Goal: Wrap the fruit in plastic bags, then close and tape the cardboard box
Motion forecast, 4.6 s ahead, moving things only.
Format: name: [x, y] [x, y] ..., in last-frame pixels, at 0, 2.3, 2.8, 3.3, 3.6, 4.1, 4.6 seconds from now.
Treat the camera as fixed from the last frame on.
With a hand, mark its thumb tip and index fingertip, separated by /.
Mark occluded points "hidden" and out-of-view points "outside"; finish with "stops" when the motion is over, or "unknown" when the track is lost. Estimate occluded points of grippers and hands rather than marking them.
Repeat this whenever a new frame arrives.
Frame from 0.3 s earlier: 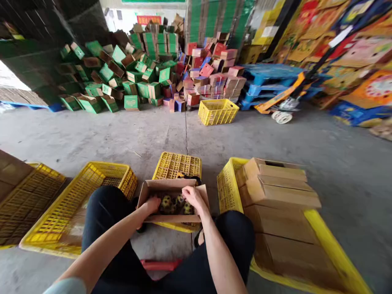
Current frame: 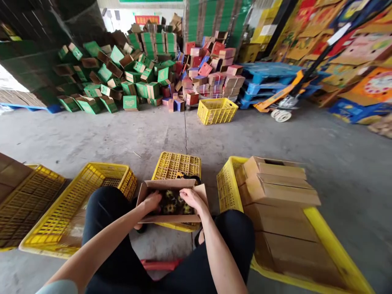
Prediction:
left hand: [158, 211]/[161, 203] [167, 198]/[170, 197] [167, 211]/[168, 208] [179, 229]/[178, 216] [175, 230]/[177, 210] [176, 227]/[177, 204] [179, 222]/[180, 201]
right hand: [182, 194]/[179, 194] [186, 196]/[183, 188] [187, 201]/[182, 189] [188, 202]/[187, 191] [191, 201]/[187, 199] [185, 201]/[180, 196] [183, 192]/[184, 192]

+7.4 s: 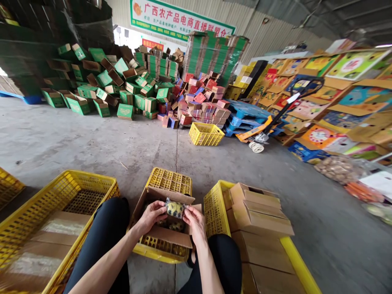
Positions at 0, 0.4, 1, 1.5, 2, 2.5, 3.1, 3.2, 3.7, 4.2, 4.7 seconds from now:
left hand: [167, 208]/[164, 207] [168, 210]/[165, 209] [164, 203]/[164, 205] [164, 206]/[162, 199] [166, 207]/[167, 202] [166, 207]/[167, 203] [165, 206]/[165, 204] stops

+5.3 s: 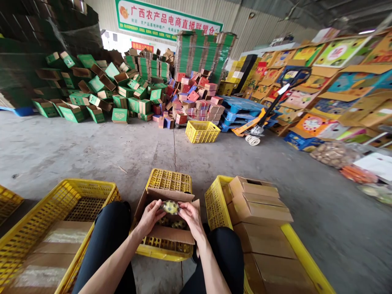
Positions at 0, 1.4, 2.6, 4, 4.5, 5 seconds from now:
left hand: [161, 201]/[163, 203] [167, 210]/[168, 199] [167, 207]/[167, 200] [164, 203]/[167, 200] stops
right hand: [179, 209]/[179, 208] [182, 206]/[181, 200] [181, 209]/[182, 210] [181, 208]/[181, 204] [180, 207]/[177, 201] [180, 207]/[176, 202]

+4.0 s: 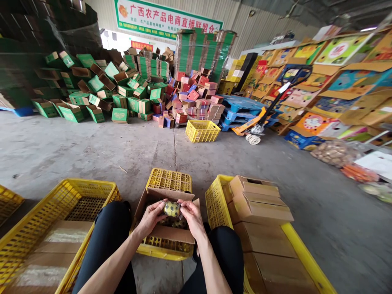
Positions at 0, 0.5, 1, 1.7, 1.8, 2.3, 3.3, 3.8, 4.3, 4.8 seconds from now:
left hand: [164, 203]/[167, 199] [163, 202]/[167, 198] [165, 203]/[170, 202] [167, 208]/[165, 195] [166, 206]/[165, 196] [166, 206]/[164, 193] [167, 210]/[163, 206] [166, 205]/[164, 206] [168, 210]/[164, 204] [168, 212]/[166, 201]

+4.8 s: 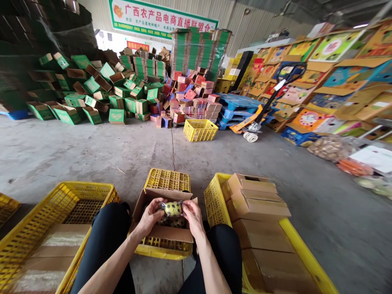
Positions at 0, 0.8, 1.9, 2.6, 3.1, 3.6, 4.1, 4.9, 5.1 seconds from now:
plastic-wrapped spotted yellow-green fruit: [173, 209] [170, 206] [171, 205] [170, 205] [166, 204] [167, 210] stops
left hand: [165, 211]/[164, 201] [164, 205]/[162, 202] [164, 206]/[163, 197] [163, 207]/[163, 198] [159, 200]/[162, 201] [166, 212]/[169, 206] [165, 207]/[167, 204] [160, 203]/[158, 207] [161, 204]/[158, 207]
right hand: [182, 203]/[183, 204] [178, 205]/[178, 205] [177, 211]/[180, 193] [175, 210]/[175, 201] [173, 213]/[168, 207] [177, 206]/[176, 201] [182, 202]/[180, 198] [179, 204]/[177, 201] [178, 205]/[178, 207]

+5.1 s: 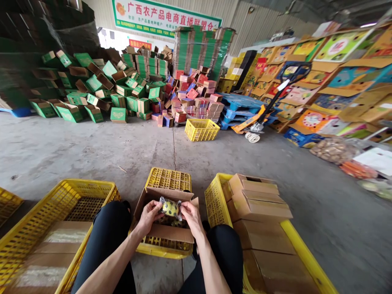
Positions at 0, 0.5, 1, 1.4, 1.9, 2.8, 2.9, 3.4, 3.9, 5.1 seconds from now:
left hand: [162, 203]/[160, 207] [165, 205]/[167, 202] [164, 205]/[166, 204] [163, 204]/[164, 204] [164, 204]/[166, 201] [165, 206]/[161, 204] [165, 208]/[162, 204] [168, 210]/[168, 198] [167, 208]/[167, 201] [165, 203]/[165, 200]
right hand: [180, 205]/[179, 206] [183, 202]/[183, 204] [183, 203]/[183, 205] [182, 203]/[180, 205] [184, 202]/[183, 205] [181, 203]/[180, 200] [182, 203]/[181, 197] [182, 204]/[182, 203] [179, 206]/[178, 205] [175, 210]/[173, 210]

